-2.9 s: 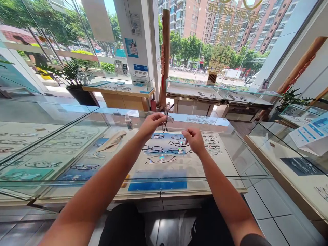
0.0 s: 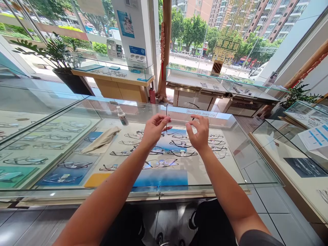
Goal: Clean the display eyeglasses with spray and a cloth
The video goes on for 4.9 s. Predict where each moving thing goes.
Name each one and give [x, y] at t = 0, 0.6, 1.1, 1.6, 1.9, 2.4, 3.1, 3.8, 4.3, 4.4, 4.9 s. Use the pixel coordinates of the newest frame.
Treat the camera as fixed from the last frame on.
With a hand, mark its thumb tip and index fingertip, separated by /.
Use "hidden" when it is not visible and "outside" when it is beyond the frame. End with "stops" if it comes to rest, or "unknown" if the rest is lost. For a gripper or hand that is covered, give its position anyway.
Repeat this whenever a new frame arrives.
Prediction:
thin black-framed eyeglasses: [167, 119] [175, 122] [184, 123] [188, 122] [189, 121] [191, 121] [183, 126] [187, 124] [192, 121] stops
small spray bottle: [122, 116] [122, 116] [122, 116] [122, 117] [122, 109] [143, 116] [162, 124] [168, 127] [159, 121] [144, 111] [130, 113]
left hand: [171, 118]/[168, 120] [177, 124]/[174, 127] [155, 113]/[154, 111] [131, 118]/[124, 115] [133, 112]/[127, 109] [133, 98]/[144, 120] [164, 115]/[167, 125] [173, 123]/[170, 130] [162, 116]/[162, 124] [152, 111]/[153, 116] [136, 117]/[134, 115]
right hand: [188, 124]/[186, 127] [175, 131]/[175, 124] [180, 131]/[177, 127] [187, 127]/[183, 128] [187, 126]/[184, 128] [188, 125]/[184, 128] [181, 130]/[179, 136] [185, 126]/[180, 131] [189, 123]/[183, 125] stops

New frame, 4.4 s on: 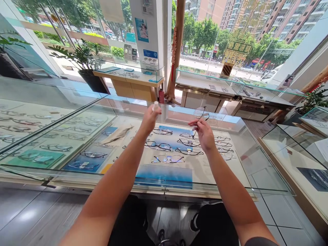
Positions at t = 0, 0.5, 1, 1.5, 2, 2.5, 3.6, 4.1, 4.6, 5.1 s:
thin black-framed eyeglasses: [200, 120] [199, 121] [199, 121] [201, 120] [201, 119] [200, 121] [203, 121] [211, 119] stops
small spray bottle: [155, 109] [141, 111] [139, 113] stops
beige cleaning cloth: [117, 135] [117, 135] [117, 135] [116, 131] [114, 127] [157, 122] [185, 133] [195, 133] [195, 141] [192, 132]
left hand: [162, 110]/[162, 114] [147, 115]/[145, 113] [144, 117]/[143, 115] [132, 124]/[130, 117] [118, 119]/[118, 120] [162, 104]/[161, 115] [187, 115]/[178, 120] [184, 112]/[178, 119] [195, 121]/[201, 128] [183, 116]/[196, 117]
right hand: [196, 122]/[190, 124] [197, 123]/[191, 125] [196, 124]/[191, 125] [198, 122]/[193, 123] [198, 122]/[193, 123] [197, 122]/[192, 124] [201, 124]/[195, 127] [212, 119]/[206, 122] stops

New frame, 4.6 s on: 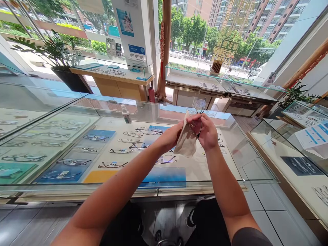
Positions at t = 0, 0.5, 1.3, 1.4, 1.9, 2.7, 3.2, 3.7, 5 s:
thin black-framed eyeglasses: [198, 117] [199, 117] [185, 124] stops
beige cleaning cloth: [186, 139] [183, 131] [178, 125] [178, 125] [177, 124] [179, 120] stops
left hand: [186, 119]/[192, 127] [174, 115]/[187, 115] [172, 107]/[180, 116] [174, 108]/[179, 116] [182, 116]/[181, 115] [181, 120]/[181, 106] [181, 114]/[178, 116] [183, 122]/[182, 116] [179, 114]/[174, 108]
right hand: [201, 117]/[195, 121] [201, 117]/[195, 121] [184, 125]/[179, 130] [184, 125]/[179, 130] [184, 125]/[179, 131] [181, 126]/[178, 133] [181, 126]/[177, 134] [183, 126]/[178, 133] [183, 126]/[180, 133]

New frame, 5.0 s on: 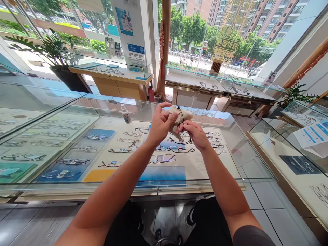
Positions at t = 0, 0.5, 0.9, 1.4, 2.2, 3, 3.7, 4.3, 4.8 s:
thin black-framed eyeglasses: [184, 124] [183, 124] [178, 125] [184, 124] [182, 125] [180, 126] [181, 126] [192, 117] [189, 119]
beige cleaning cloth: [178, 120] [179, 119] [178, 118] [179, 118] [178, 119] [177, 119] [177, 121] [183, 132] [182, 133]
left hand: [179, 113]/[173, 107] [182, 118]/[182, 120] [180, 112]/[178, 118] [181, 121]/[180, 116] [183, 121]/[178, 121] [180, 116]/[176, 121] [176, 112]/[177, 119] [187, 122]/[187, 130] [189, 124]/[187, 130]
right hand: [183, 125]/[179, 132] [182, 125]/[179, 132] [178, 128]/[175, 136] [183, 125]/[180, 131] [180, 127]/[177, 134] [179, 128]/[177, 136] [181, 126]/[179, 134] [191, 118]/[185, 120] [188, 119]/[181, 118]

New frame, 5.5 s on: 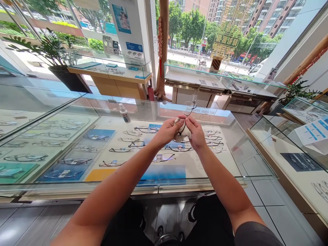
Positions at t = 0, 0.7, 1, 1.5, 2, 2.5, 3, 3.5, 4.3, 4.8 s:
thin black-framed eyeglasses: [187, 118] [188, 118] [187, 118] [198, 115] [179, 118] [180, 117] [168, 115] [142, 112] [141, 108] [137, 108]
beige cleaning cloth: [180, 131] [182, 130] [180, 130] [172, 127] [159, 136] [127, 142] [83, 139] [61, 135] stops
left hand: [185, 120]/[185, 125] [186, 129]/[188, 127] [187, 124]/[185, 128] [168, 110]/[169, 117] [168, 136]/[174, 142] [124, 118]/[134, 126] [97, 118]/[93, 123] [146, 125]/[133, 101] [135, 115]/[119, 101] [131, 112]/[114, 98]
right hand: [185, 118]/[179, 119] [187, 117]/[181, 119] [186, 118]/[180, 120] [197, 114]/[192, 115] [171, 121]/[166, 124] [178, 116]/[172, 121] [168, 116]/[165, 125] [150, 118]/[152, 129] [163, 109]/[162, 109] [159, 112]/[161, 106]

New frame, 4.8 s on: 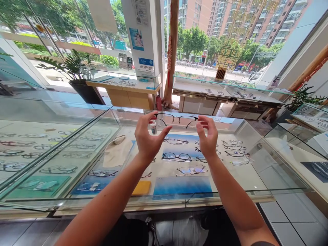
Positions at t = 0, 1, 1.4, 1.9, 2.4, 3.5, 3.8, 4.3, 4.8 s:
thin black-framed eyeglasses: [177, 121] [190, 78] [189, 82] [189, 81] [187, 81] [189, 85] [189, 85] [188, 89] [186, 95]
left hand: [172, 125]/[157, 112] [181, 88]/[163, 69] [182, 91]/[164, 73] [181, 90]/[165, 74] [181, 91]/[160, 75] [183, 91]/[163, 72] [182, 93]/[164, 73] [184, 95]/[168, 74] [189, 106]/[182, 82]
right hand: [198, 124]/[197, 118] [207, 90]/[216, 74] [205, 93]/[212, 79] [205, 91]/[214, 78] [203, 91]/[213, 77] [222, 79]/[208, 86] [221, 78]/[208, 84] [211, 85]/[202, 86] [194, 101]/[194, 104]

